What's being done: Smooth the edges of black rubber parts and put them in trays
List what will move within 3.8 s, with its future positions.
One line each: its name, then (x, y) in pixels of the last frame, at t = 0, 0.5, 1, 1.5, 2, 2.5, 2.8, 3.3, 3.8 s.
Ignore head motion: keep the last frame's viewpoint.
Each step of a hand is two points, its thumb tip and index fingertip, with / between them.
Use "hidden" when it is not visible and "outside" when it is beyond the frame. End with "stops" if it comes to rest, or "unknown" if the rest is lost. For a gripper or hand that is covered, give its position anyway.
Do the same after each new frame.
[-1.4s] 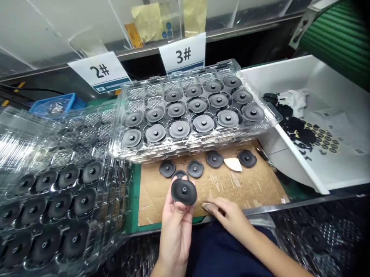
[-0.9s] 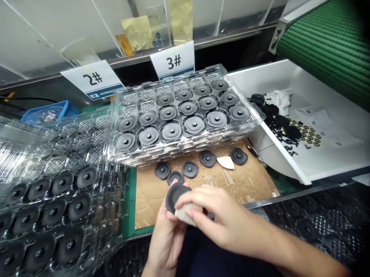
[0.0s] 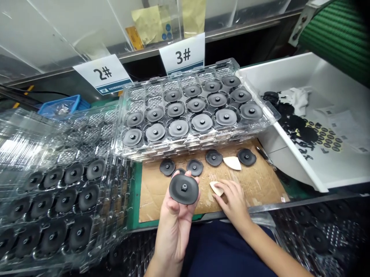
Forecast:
black rubber disc: (184, 189) (185, 194) (181, 194) (185, 210) (192, 208) (184, 195) (182, 196) (180, 197) (183, 186)
cream wedge-shaped sponge: (217, 188) (205, 194) (203, 187) (207, 198) (204, 186) (203, 209) (204, 197) (197, 209) (220, 203)
left hand: (170, 198)/(175, 175) (184, 201)/(175, 178) (177, 205)/(169, 181) (166, 207)/(178, 184) (172, 209)/(188, 188) (178, 204)/(172, 175) (188, 215)/(167, 185) (181, 208)/(168, 182) (174, 192)/(176, 174)
right hand: (216, 195)/(215, 186) (205, 214)/(193, 202) (204, 214)/(190, 202) (213, 202)/(196, 202) (215, 211)/(200, 207) (209, 215)/(195, 211) (209, 209)/(194, 203) (202, 210)/(188, 202) (219, 190)/(214, 196)

